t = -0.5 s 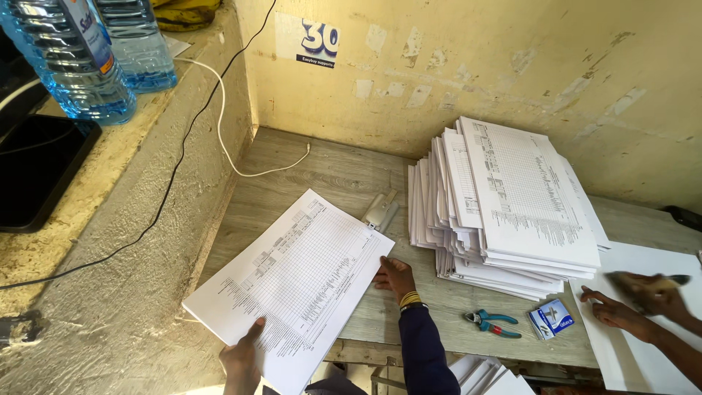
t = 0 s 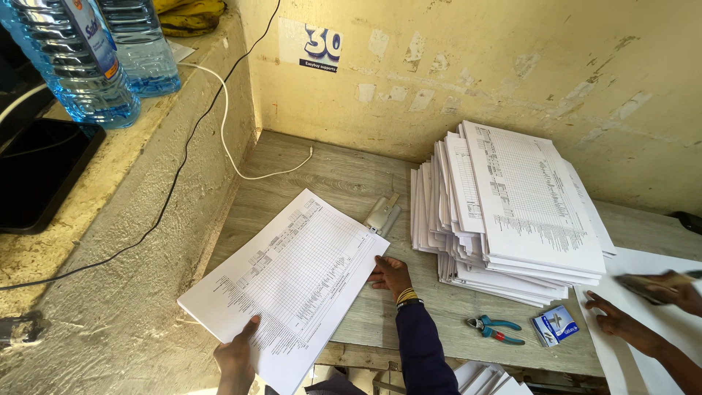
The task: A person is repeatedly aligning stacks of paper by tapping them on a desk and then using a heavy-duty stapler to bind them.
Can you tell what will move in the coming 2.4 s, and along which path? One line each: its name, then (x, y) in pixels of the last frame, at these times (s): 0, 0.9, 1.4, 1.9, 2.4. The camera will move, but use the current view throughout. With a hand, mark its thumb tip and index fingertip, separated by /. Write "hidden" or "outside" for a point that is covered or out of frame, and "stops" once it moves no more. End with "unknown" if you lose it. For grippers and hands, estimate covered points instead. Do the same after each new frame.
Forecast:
right hand: (373, 256)/(372, 262) (362, 222)/(342, 226) (346, 250)/(341, 257) (327, 246)/(332, 250) (354, 191)/(346, 215)

